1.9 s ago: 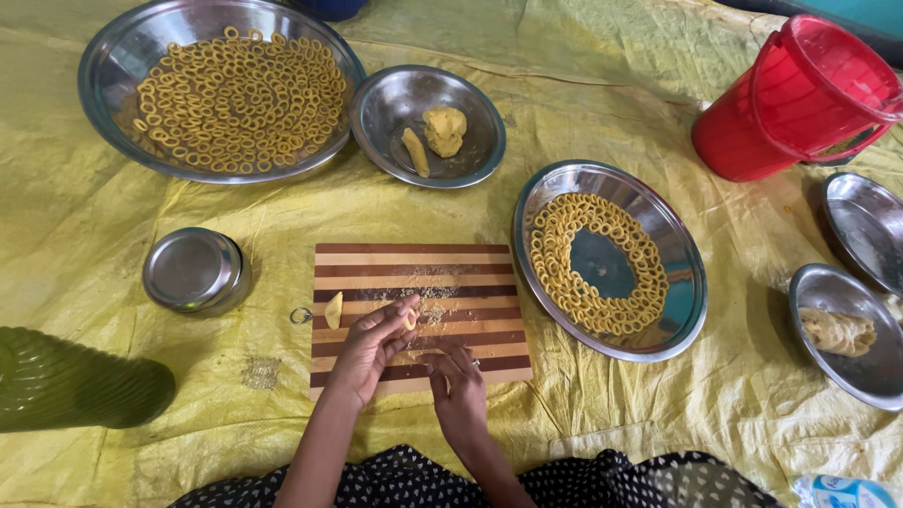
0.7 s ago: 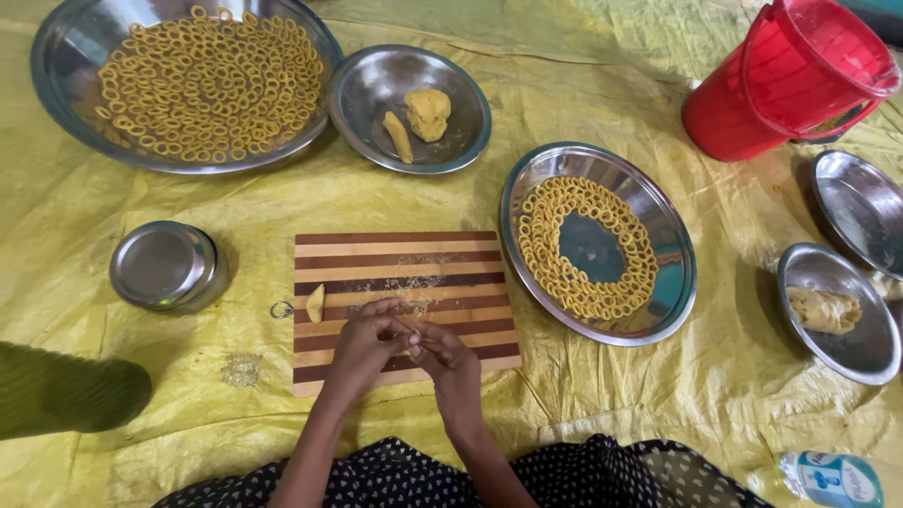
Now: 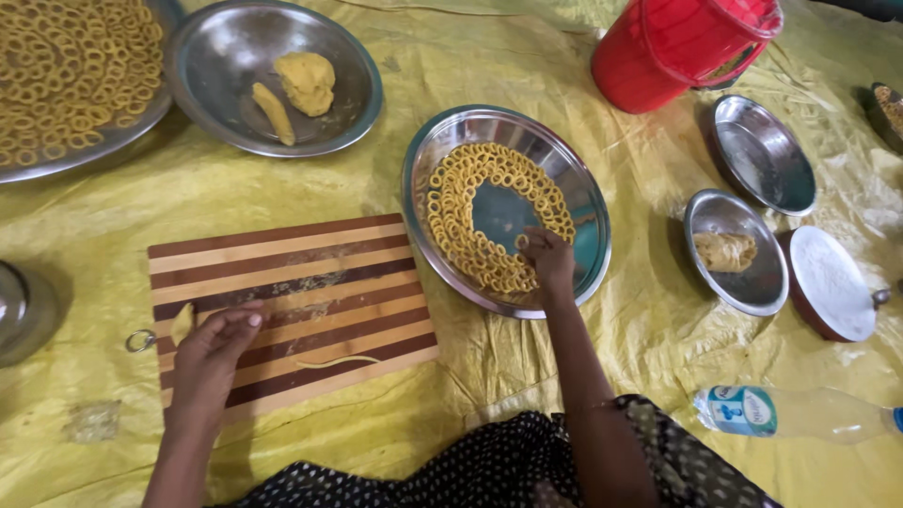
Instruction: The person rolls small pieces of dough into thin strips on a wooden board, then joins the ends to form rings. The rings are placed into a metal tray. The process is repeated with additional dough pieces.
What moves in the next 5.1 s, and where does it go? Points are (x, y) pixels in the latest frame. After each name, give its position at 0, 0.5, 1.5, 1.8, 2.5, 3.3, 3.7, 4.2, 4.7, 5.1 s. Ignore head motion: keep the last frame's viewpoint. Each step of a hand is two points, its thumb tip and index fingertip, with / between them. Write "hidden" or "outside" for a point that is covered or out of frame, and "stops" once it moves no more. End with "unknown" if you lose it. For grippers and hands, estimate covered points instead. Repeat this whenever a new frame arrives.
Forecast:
thin dough strip: (339, 363) (339, 363) (339, 363) (339, 363) (339, 363) (343, 336) (346, 330) (336, 332) stops
left hand: (257, 321)/(263, 310) (264, 318)/(270, 308) (239, 308)/(242, 297) (241, 295)/(247, 284) (241, 289)/(249, 283) (315, 337)/(327, 340) (322, 346)/(326, 345) (319, 333)/(324, 327) (323, 333)/(322, 331) (317, 338)/(320, 332)
right hand: (528, 239)/(523, 228) (528, 251)/(508, 242) (288, 385)/(301, 328) (287, 312)/(302, 264) (330, 320)/(339, 278) (354, 338)/(354, 331) (365, 328)/(359, 317) (348, 331)/(357, 303) (336, 337)/(349, 304) (335, 334)/(350, 302)

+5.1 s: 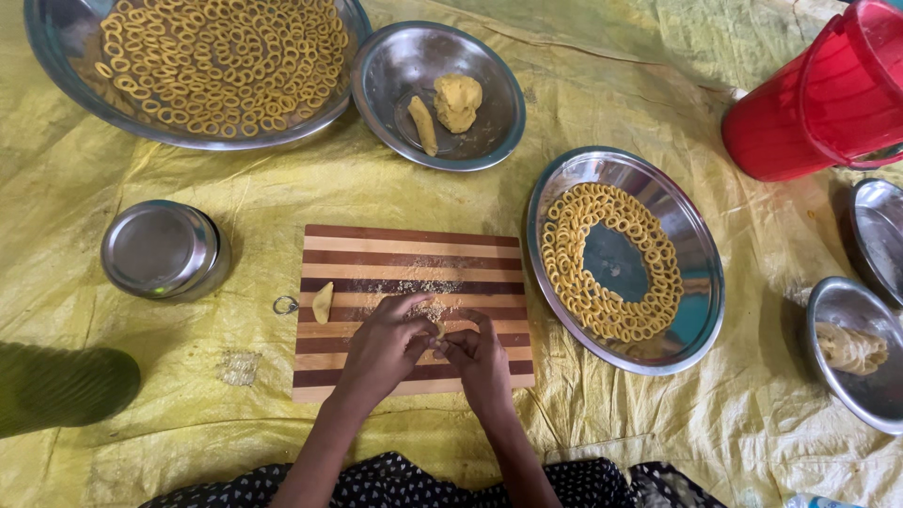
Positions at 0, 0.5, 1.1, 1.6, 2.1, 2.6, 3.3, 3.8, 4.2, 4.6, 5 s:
thin dough strip: (439, 339) (441, 338) (436, 339) (435, 333) (429, 351) (423, 369) stops
left hand: (430, 342)/(433, 338) (427, 344)/(433, 340) (423, 339)/(423, 331) (417, 337)/(421, 321) (398, 295)/(402, 301) (401, 304)/(402, 305) (399, 307)/(402, 309) (386, 295)/(401, 297) (385, 297)/(400, 298) stops
right hand: (442, 342)/(458, 314) (444, 342)/(461, 315) (445, 339)/(457, 316) (435, 337)/(441, 320) (438, 347)/(416, 340) (457, 292)/(470, 270) stops

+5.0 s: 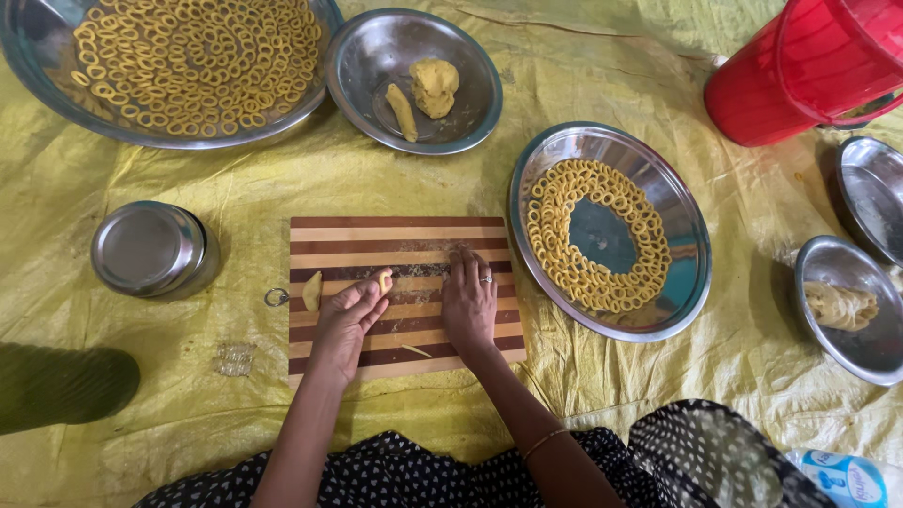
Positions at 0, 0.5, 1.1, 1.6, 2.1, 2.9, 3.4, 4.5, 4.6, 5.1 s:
small dough ring: (384, 284) (381, 286) (383, 280) (380, 286) (381, 284) (378, 285) (374, 283) (474, 262) (544, 229) hidden
left hand: (379, 286)/(387, 279) (375, 280)/(385, 282) (379, 283)/(385, 276) (372, 276)/(384, 281) (376, 280)/(385, 283) (376, 279)/(384, 280) (362, 271)/(388, 283) (357, 266)/(381, 283) (350, 264)/(371, 271) (366, 270)/(376, 269)
right hand: (446, 278)/(457, 250) (446, 277)/(455, 250) (447, 277)/(457, 250) (447, 276)/(457, 249) (447, 276)/(456, 249) (447, 275)/(456, 249) (448, 276)/(456, 250) (495, 262)/(475, 255) (553, 242)/(547, 224) (615, 270)/(602, 251)

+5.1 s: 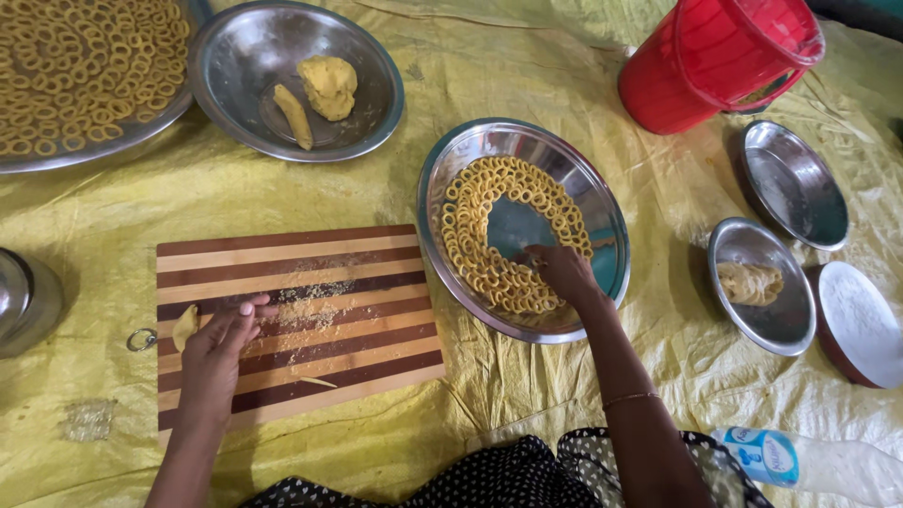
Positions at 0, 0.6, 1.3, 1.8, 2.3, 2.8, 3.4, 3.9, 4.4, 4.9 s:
small wedge of dough: (185, 326) (185, 326) (185, 326) (187, 339) (230, 327) (250, 325) (202, 315) (205, 326) (205, 320) (212, 331)
left hand: (249, 302)/(267, 298) (250, 302)/(265, 299) (125, 305)/(143, 292) (163, 319)/(162, 305) (222, 325)/(226, 316) (236, 326)/(240, 319) (208, 317)/(203, 309) (208, 328)/(194, 330) (206, 322)/(194, 325) (241, 335)/(156, 299)
right hand: (539, 268)/(525, 249) (535, 272)/(523, 249) (282, 372)/(256, 368) (208, 314)/(184, 321) (236, 331)/(224, 314) (251, 328)/(246, 316) (329, 347)/(330, 335) (323, 381)/(326, 376) (335, 365)/(333, 366) (297, 351)/(350, 308)

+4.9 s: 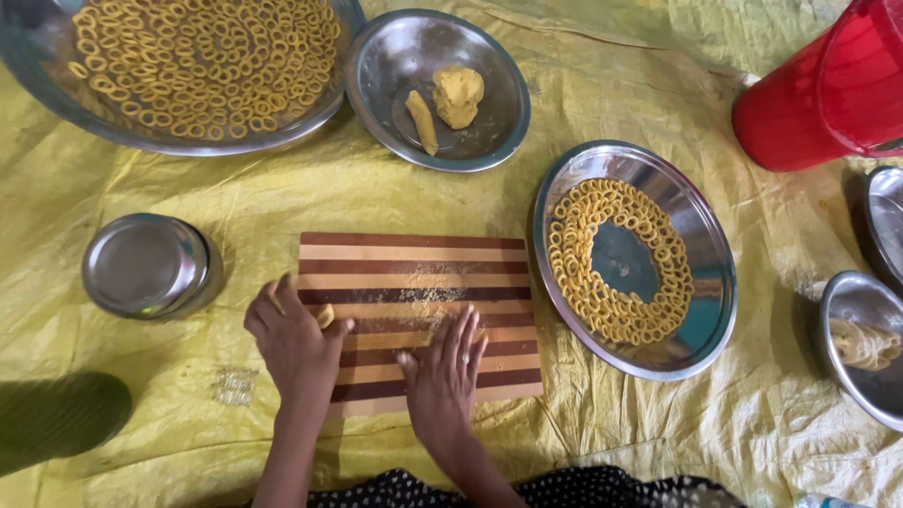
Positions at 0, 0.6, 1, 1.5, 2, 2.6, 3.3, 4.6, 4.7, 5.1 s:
long dough strip: hidden hidden hidden (430, 375) (446, 328) (464, 279) (437, 358) (432, 278) (436, 289) (431, 346)
left hand: (356, 323)/(289, 279) (368, 345)/(295, 275) (363, 343)/(288, 278) (355, 340)/(304, 281) (379, 349)/(354, 268) (389, 361)/(355, 272) (376, 358)/(348, 278) (362, 344)/(359, 269) (363, 346)/(358, 268) (371, 358)/(352, 272)
right hand: (404, 346)/(455, 312) (427, 198)/(472, 176) (403, 282)/(444, 248) (399, 427)/(431, 374) (401, 249)/(434, 217) (402, 224)/(440, 195) (399, 412)/(423, 359) (424, 220)/(459, 187) (426, 245)/(456, 209) (432, 353)/(451, 304)

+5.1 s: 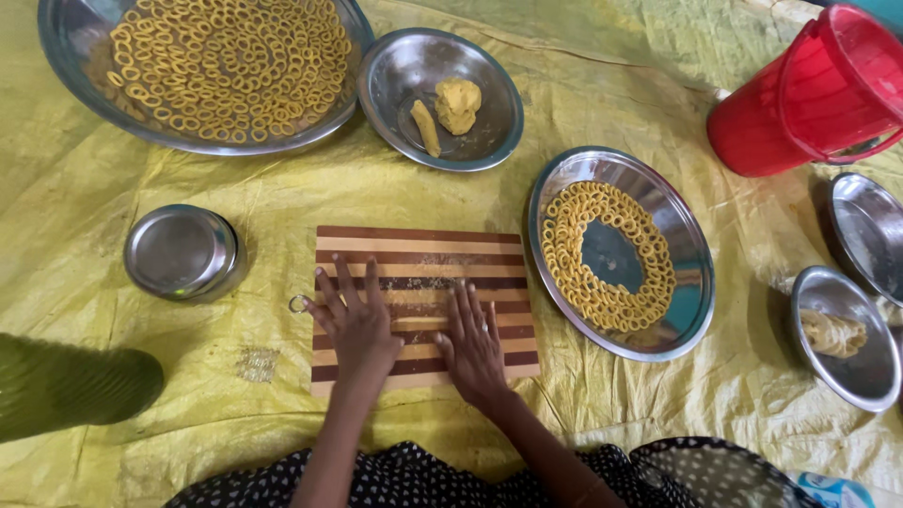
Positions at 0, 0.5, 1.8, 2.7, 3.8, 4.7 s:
long dough strip: (437, 326) (448, 328) (441, 328) (438, 259) (455, 259) (444, 330)
left hand: (383, 335)/(367, 255) (322, 220)/(317, 208) (369, 234)/(369, 227) (363, 222)/(365, 217) stops
right hand: (438, 332)/(455, 288) (417, 355)/(437, 312) (412, 348)/(433, 306) (404, 221)/(434, 194) (466, 213)/(496, 191) (444, 352)/(471, 312)

